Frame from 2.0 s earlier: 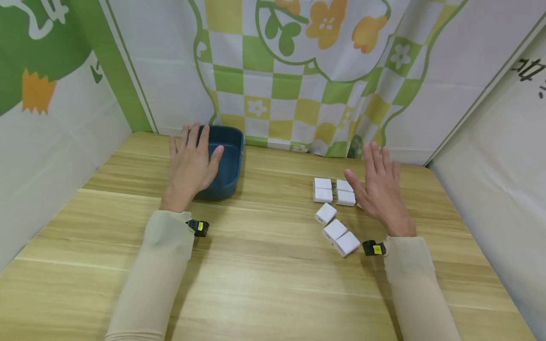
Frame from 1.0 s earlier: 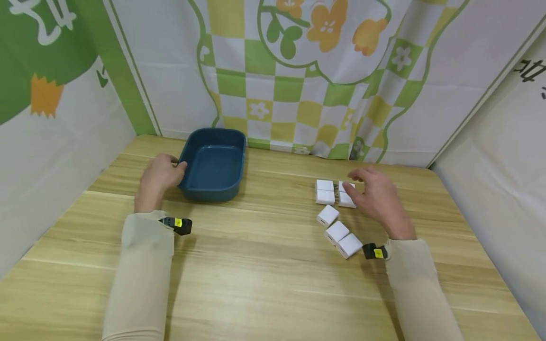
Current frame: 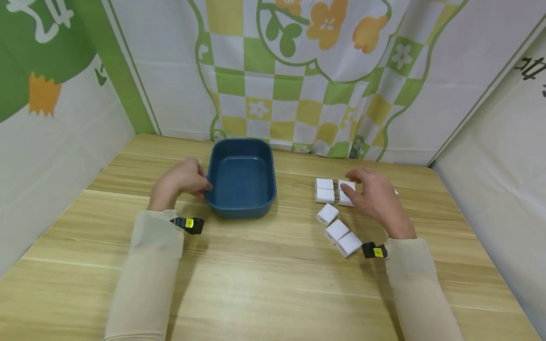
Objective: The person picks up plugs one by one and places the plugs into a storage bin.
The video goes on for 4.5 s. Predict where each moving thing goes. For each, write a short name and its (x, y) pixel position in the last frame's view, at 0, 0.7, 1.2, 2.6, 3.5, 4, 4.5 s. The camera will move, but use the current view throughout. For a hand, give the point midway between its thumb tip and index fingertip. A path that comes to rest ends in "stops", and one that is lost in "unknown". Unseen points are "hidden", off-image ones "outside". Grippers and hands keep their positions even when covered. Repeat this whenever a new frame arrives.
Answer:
dark blue storage bin: (241, 178) (267, 190) (276, 194) stops
left hand: (202, 186) (225, 198) (236, 205) (234, 188) (236, 190) (239, 193) (239, 193)
right hand: (335, 181) (334, 184) (331, 190) (316, 210) (313, 214) stops

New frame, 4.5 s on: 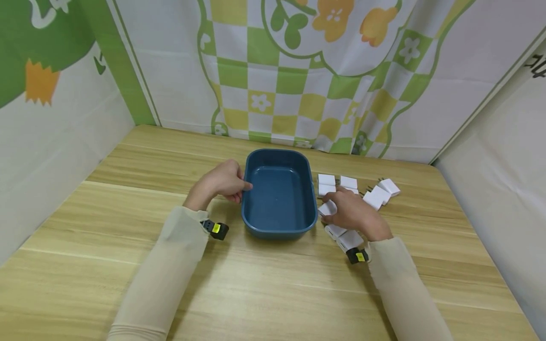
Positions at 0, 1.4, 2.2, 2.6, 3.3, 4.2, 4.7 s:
white charger plug: (328, 209) (330, 202) (335, 197) (335, 190) (323, 191) (289, 191) (277, 191)
right hand: (314, 210) (316, 201) (321, 197) (323, 191) (312, 191) (278, 193) (267, 193)

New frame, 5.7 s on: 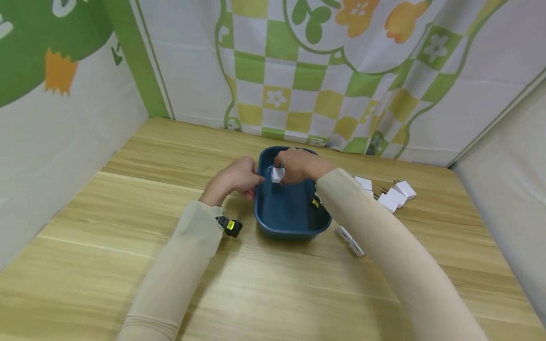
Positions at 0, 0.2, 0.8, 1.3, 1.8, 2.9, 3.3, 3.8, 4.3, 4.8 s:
right hand: (271, 176) (272, 175) (268, 175) (268, 174) (269, 172) (271, 170) (270, 172) (269, 174) (269, 172) (275, 164)

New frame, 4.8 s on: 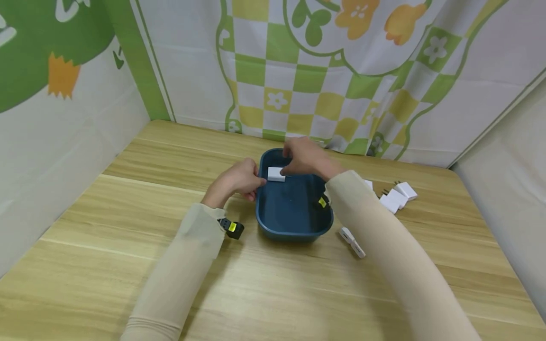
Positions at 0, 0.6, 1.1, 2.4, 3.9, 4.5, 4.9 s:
right hand: (275, 165) (290, 165) (304, 168) (330, 184) (327, 193) (328, 195) (328, 198)

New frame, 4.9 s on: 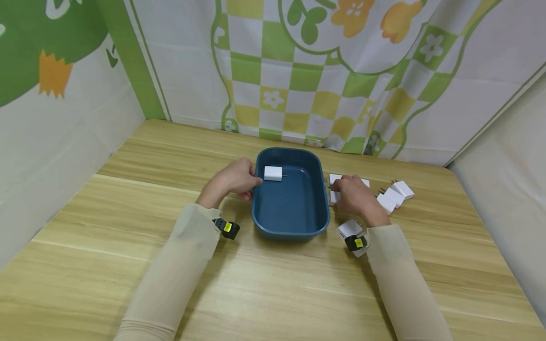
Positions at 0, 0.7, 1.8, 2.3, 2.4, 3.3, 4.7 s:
white charger plug: (334, 197) (335, 198) (337, 193) (340, 190) (341, 189) (346, 181) (316, 175)
right hand: (324, 197) (325, 197) (326, 193) (329, 190) (330, 189) (332, 181) (303, 176)

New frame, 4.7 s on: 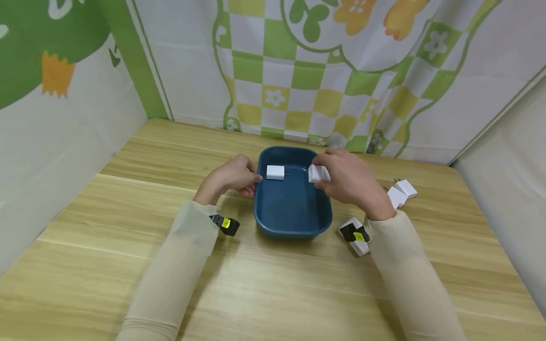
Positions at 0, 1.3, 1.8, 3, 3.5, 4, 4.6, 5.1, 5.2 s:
white charger plug: (318, 174) (279, 171) (274, 174) (270, 179) (270, 180) (270, 181) (270, 181) stops
right hand: (306, 175) (270, 174) (265, 176) (262, 181) (263, 181) (263, 181) (263, 178) (268, 172) (270, 172)

